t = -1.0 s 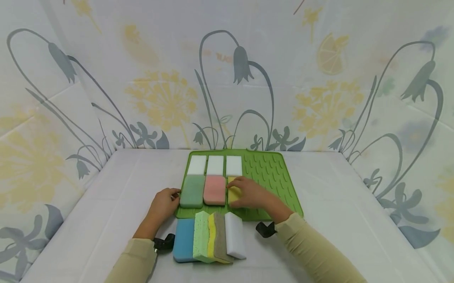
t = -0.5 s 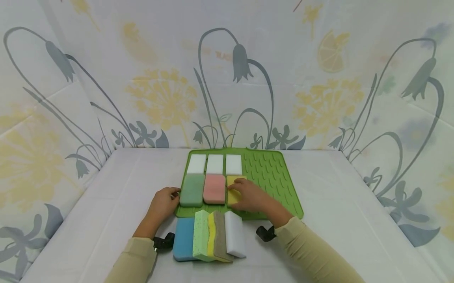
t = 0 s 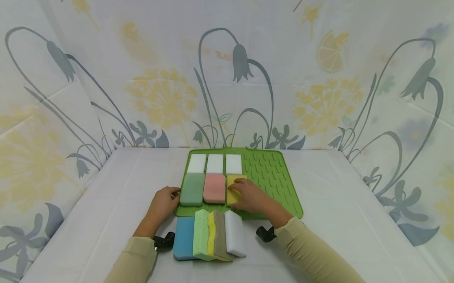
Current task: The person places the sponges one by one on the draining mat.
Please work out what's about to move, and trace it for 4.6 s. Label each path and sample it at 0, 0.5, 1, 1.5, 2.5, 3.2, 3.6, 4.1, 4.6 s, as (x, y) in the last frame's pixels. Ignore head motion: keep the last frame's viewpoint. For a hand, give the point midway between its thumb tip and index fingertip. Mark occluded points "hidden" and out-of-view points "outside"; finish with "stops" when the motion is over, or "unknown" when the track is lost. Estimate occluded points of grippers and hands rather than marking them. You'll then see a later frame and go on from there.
right hand: (232, 197) (234, 196) (236, 200) (237, 207) (232, 231) (230, 240) (230, 241) stops

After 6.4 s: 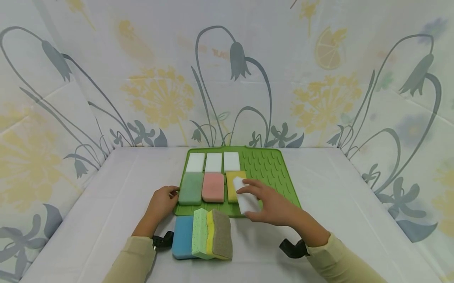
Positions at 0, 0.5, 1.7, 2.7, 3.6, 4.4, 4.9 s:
white sponge: (246, 196) (246, 183) (247, 156) (250, 158) stops
right hand: (243, 203) (243, 188) (244, 162) (246, 162) (247, 166) (248, 167) (245, 175)

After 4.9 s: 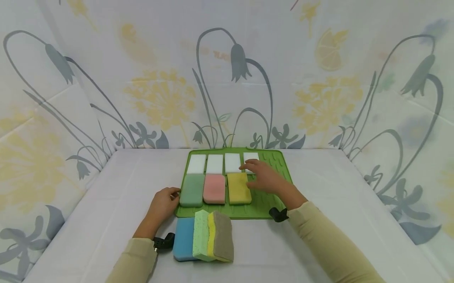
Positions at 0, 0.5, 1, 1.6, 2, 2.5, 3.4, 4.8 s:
yellow sponge with gray-brown scouring pad: (222, 237) (222, 237) (222, 237) (222, 237) (221, 236) (222, 236) (232, 226) (257, 193)
right hand: (246, 176) (236, 194) (227, 215) (216, 241) (214, 246) (216, 247) (229, 238) (252, 203)

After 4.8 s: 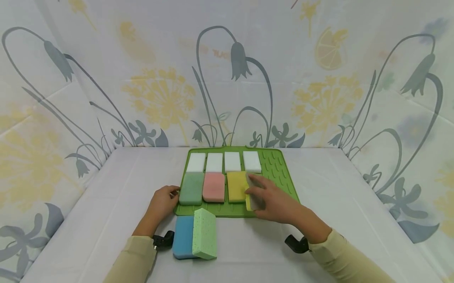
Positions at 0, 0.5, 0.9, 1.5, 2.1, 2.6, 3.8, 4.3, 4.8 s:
right hand: (252, 202) (258, 194) (259, 194) (256, 192) (254, 195) (249, 198) (207, 235) (201, 241) (200, 240)

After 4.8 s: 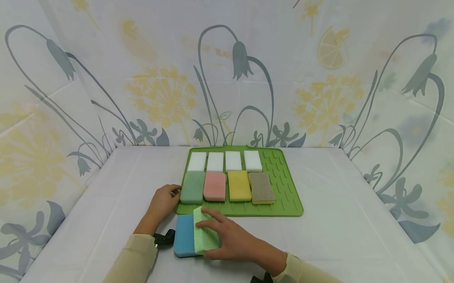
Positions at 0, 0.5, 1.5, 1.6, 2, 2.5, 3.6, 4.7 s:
light green speckled sponge: (206, 230) (212, 227) (239, 194) (241, 190) (251, 179) (261, 169) (272, 158) (276, 161)
right hand: (201, 238) (208, 235) (238, 201) (240, 198) (249, 186) (257, 175) (267, 163) (270, 164)

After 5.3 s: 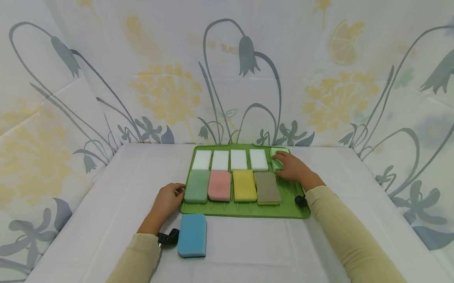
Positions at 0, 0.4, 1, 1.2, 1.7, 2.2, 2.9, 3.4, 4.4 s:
right hand: (277, 163) (276, 164) (276, 167) (275, 168) (269, 173) (253, 183) (230, 204) (215, 216) (192, 239)

